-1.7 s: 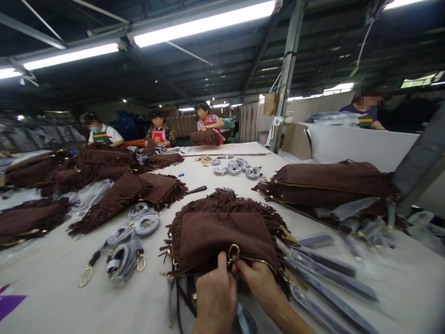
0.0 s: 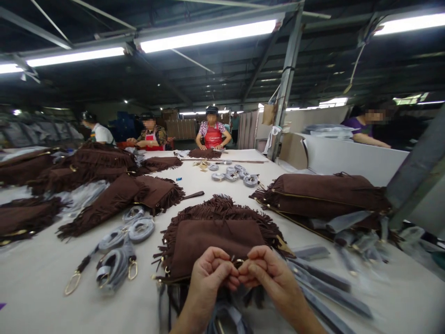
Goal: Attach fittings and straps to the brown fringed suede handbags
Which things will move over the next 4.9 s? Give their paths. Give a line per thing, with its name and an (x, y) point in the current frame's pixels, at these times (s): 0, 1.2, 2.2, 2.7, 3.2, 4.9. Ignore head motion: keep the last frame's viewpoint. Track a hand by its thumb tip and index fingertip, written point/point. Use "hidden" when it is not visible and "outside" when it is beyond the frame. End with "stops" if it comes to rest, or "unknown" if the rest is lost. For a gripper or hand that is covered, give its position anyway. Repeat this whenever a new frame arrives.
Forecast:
brown fringed suede handbag: (219, 243) (217, 244) (223, 242) (218, 242) (223, 249) (323, 185)
coiled plastic-wrapped strap with gold clasps: (226, 319) (236, 326) hidden hidden hidden hidden
left hand: (233, 263)/(229, 261) (236, 272)/(236, 281) (191, 240)/(197, 245) (204, 251)/(212, 252) (149, 304)/(172, 288) (170, 279)/(179, 282)
right hand: (250, 263)/(247, 264) (241, 268)/(240, 275) unknown

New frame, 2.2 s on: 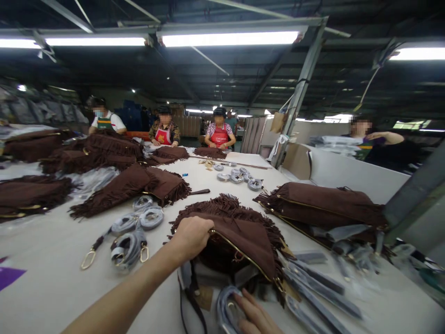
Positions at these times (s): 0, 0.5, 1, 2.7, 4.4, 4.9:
brown fringed suede handbag: (233, 237) (231, 236) (231, 243) (327, 196) hidden hidden
left hand: (205, 231)/(209, 236) (220, 241)/(226, 243) (165, 283)/(184, 272) (184, 263)/(190, 267) (125, 285)/(135, 269) (85, 277)/(98, 268)

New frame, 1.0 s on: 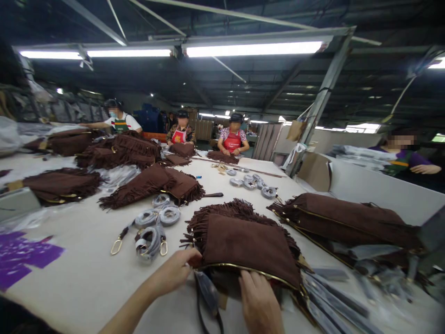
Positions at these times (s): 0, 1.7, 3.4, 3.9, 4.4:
brown fringed suede handbag: (249, 246) (352, 208) hidden hidden hidden
coiled plastic-wrapped strap with gold clasps: (148, 242) (148, 242) (148, 242) (147, 249) (143, 250)
left hand: (187, 275)/(203, 267) (204, 259)/(208, 264) (151, 272)/(160, 259) (116, 260)/(125, 254) (116, 260)/(125, 253)
right hand: (243, 278)/(237, 269) (357, 213)/(352, 210) unknown

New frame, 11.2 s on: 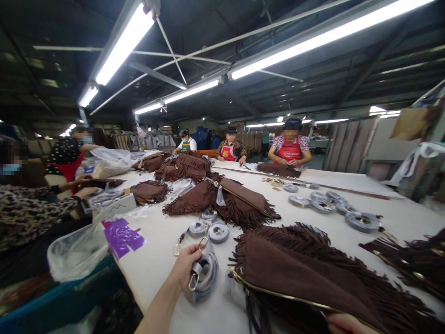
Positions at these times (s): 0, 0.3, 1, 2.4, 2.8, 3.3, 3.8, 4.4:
brown fringed suede handbag: hidden (308, 278) (307, 279) (304, 274) (301, 275) (299, 274) stops
coiled plastic-wrapped strap with gold clasps: (203, 276) (240, 268) (304, 282) outside outside outside outside outside
left hand: (205, 249)/(204, 246) (254, 251)/(253, 245) (319, 289)/(336, 282) (358, 311)/(348, 305) (356, 312)/(348, 309) (356, 314)/(345, 309) (353, 313)/(346, 313) (342, 314)/(346, 324)

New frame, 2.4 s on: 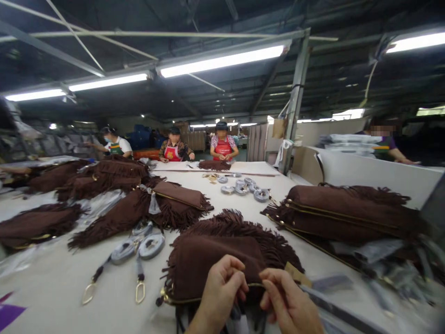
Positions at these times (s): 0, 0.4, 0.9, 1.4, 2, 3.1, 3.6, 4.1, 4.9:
brown fringed suede handbag: (217, 263) (216, 264) (215, 264) (213, 265) (213, 264) (215, 264) (218, 266) (211, 264) (204, 274)
coiled plastic-wrapped strap with gold clasps: (238, 317) (237, 330) (234, 329) outside outside outside (228, 330) (216, 316) hidden
left hand: (247, 275)/(243, 272) (246, 277)/(245, 276) (245, 279)/(242, 277) (245, 278)/(243, 279) (241, 282)/(243, 289) (236, 287)/(238, 299) (181, 304)/(197, 292) (186, 251)/(192, 257) outside
right hand: (264, 283)/(259, 288) (261, 276)/(261, 274) (253, 280)/(250, 281) (252, 282)/(246, 283) (249, 284)/(244, 287) (241, 284)/(241, 296) unknown

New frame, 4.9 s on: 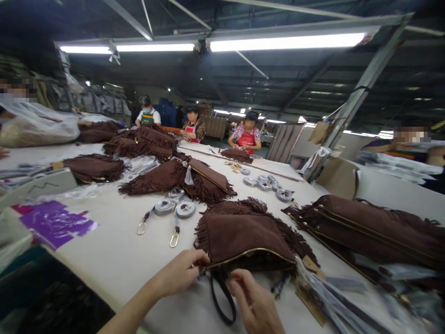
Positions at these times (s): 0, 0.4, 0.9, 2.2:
brown fringed suede handbag: (245, 238) (247, 237) (246, 235) (235, 245)
left hand: (197, 273)/(211, 273) (214, 259)/(211, 260) (205, 243)/(201, 245) (274, 304)/(275, 315)
right hand: (235, 284)/(231, 276) (213, 270)/(214, 261) (309, 254)/(301, 260) (282, 296)/(281, 298)

